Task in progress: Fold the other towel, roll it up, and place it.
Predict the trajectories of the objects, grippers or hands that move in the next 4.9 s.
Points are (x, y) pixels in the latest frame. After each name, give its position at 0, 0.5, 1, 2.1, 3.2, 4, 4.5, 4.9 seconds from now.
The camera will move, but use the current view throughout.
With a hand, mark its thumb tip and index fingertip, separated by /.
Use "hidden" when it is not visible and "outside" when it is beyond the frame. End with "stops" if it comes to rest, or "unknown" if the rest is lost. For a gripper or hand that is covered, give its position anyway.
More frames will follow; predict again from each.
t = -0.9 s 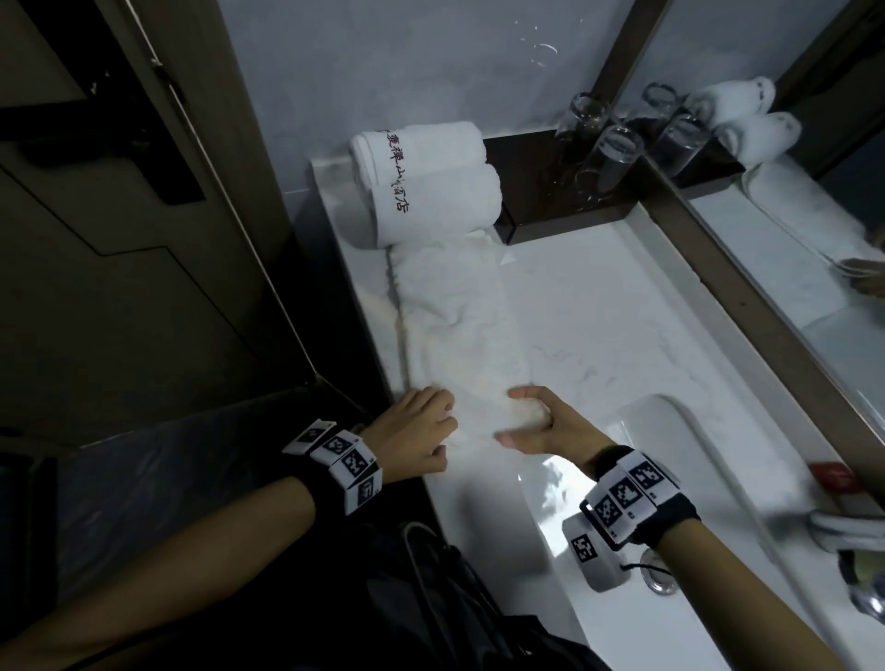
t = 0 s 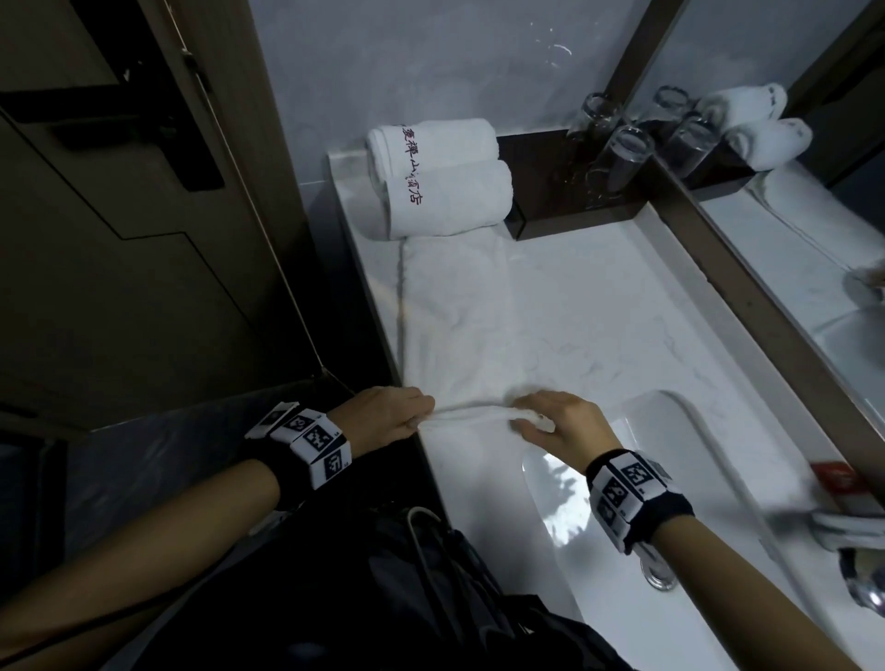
left hand: (418, 429)/(411, 424) (417, 400)/(399, 404) (393, 409)/(420, 390) (400, 367)/(421, 360) (418, 346)/(421, 337) (405, 365)/(424, 345) (395, 342)/(414, 326) (408, 353)/(420, 322)
right hand: (516, 423)/(510, 404) (512, 397)/(523, 401) (509, 387)/(526, 373) (504, 370)/(519, 370) (500, 340)/(509, 345) (498, 381)/(502, 352) (498, 315)/(517, 322) (491, 356)/(498, 324)

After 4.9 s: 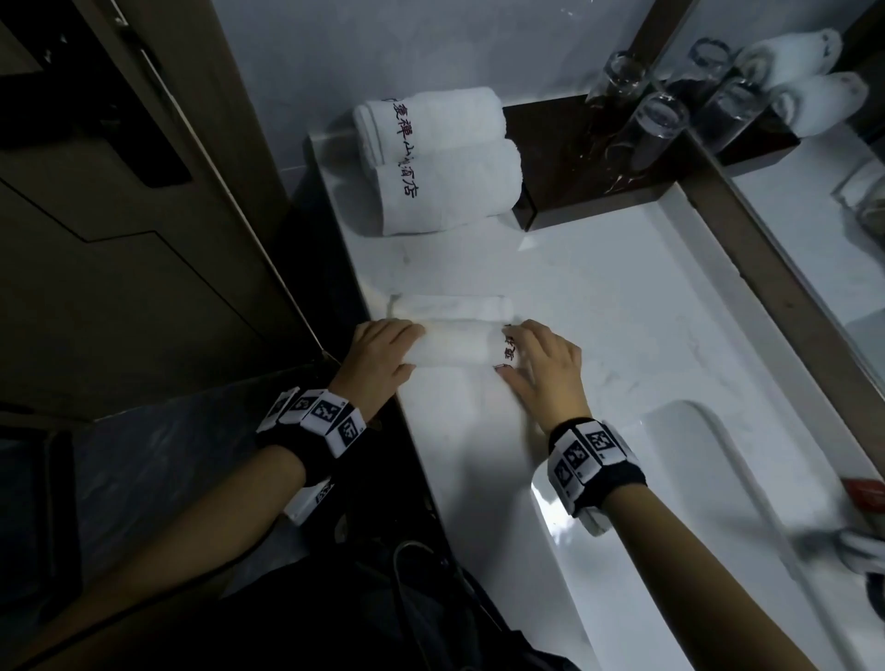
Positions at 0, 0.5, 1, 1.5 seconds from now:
small white hand towel: (454, 336) (456, 309) (442, 311) (423, 304)
left hand: (406, 371)/(419, 335) (425, 324)/(391, 313) (461, 342)/(440, 313) (399, 320)/(405, 288)
right hand: (497, 371)/(506, 334) (503, 318)/(502, 328) (457, 327)/(457, 348) (459, 284)/(437, 305)

